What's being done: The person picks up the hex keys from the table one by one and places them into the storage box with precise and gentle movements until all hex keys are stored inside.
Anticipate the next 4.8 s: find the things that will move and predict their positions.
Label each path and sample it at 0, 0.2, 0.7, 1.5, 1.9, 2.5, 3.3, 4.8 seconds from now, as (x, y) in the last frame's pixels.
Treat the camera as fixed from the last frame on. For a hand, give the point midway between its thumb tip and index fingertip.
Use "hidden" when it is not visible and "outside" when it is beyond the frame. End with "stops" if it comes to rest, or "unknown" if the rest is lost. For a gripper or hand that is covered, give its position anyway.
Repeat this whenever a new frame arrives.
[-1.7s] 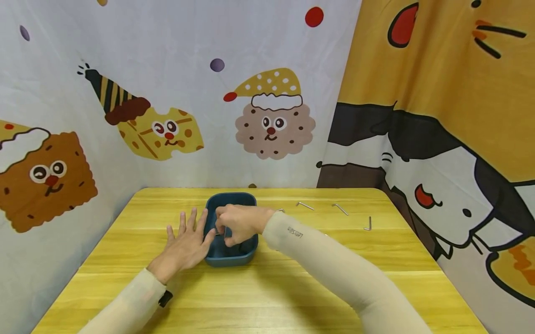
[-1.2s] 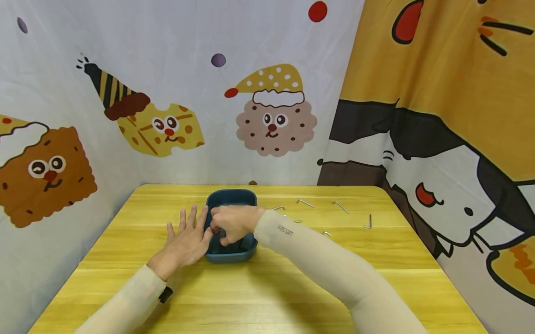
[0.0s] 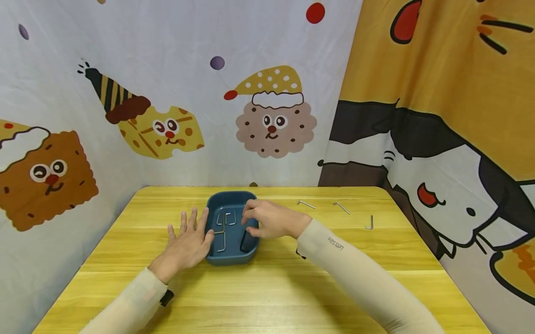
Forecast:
right hand: (246, 229) (259, 226) (287, 230) (333, 227) (346, 224) (362, 226) (368, 227) (366, 227)

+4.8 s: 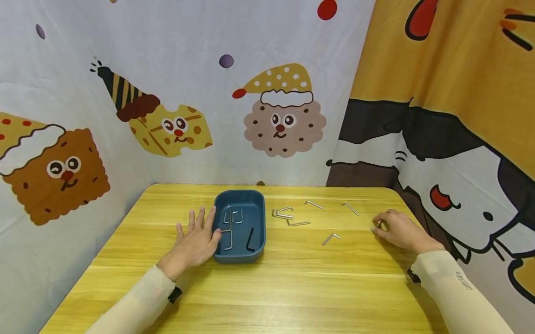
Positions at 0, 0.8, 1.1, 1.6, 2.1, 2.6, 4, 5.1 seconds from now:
small silver hex key: (379, 226) (370, 228) (363, 227) (349, 227) (333, 228) (314, 225) (266, 209) (248, 212)
right hand: (375, 229) (366, 230) (361, 229) (348, 228) (332, 228) (311, 225) (262, 211) (242, 209)

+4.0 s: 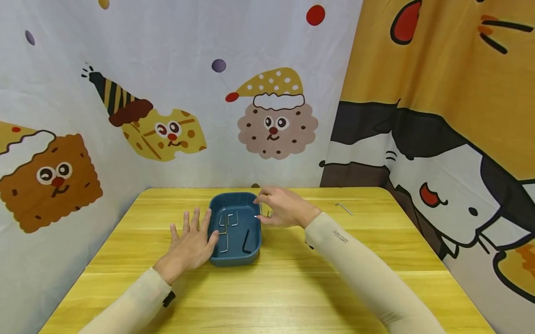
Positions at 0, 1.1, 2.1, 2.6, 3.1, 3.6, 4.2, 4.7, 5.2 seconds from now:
small silver hex key: (261, 211) (243, 214) stops
right hand: (257, 212) (237, 212) (238, 209) (246, 209) (263, 212) (285, 222) (289, 231) (291, 234) (291, 234)

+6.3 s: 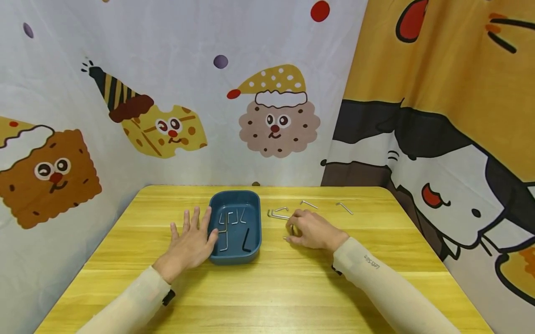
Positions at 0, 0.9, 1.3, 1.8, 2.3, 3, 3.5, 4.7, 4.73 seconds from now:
long silver hex key: (293, 231) (287, 231) (283, 228) (274, 225) (259, 225) (240, 225) (235, 231) (237, 239) (237, 239)
right hand: (289, 237) (283, 234) (278, 230) (270, 228) (256, 227) (238, 227) (232, 231) (236, 230) (237, 230)

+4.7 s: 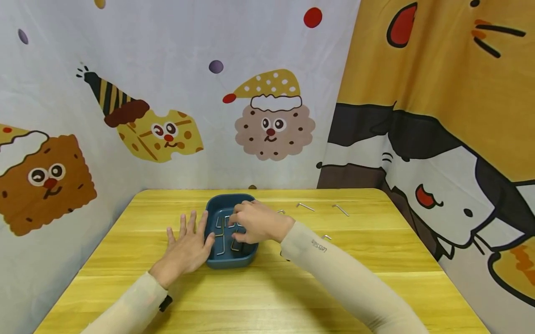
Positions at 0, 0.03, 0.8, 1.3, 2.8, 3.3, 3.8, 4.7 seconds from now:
silver hex key: (324, 237) (324, 237) hidden hidden (319, 240) (317, 239) stops
right hand: (233, 233) (234, 233) (268, 229) (293, 232) (318, 245) (314, 246) stops

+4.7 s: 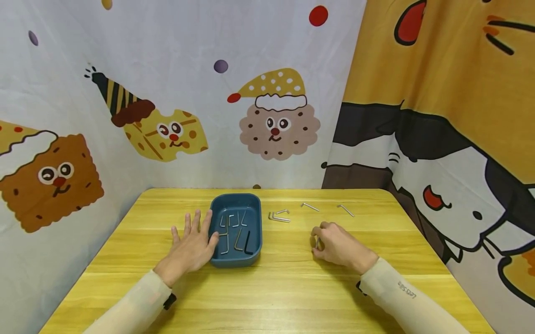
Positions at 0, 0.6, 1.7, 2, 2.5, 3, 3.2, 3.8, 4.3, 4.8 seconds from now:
silver hex key: (317, 241) (305, 238) (280, 234) (271, 231) (260, 227) (249, 222) (246, 220) (244, 220) (246, 221) (248, 227)
right hand: (315, 245) (304, 240) (277, 235) (268, 232) (256, 228) (246, 224) (243, 221) stops

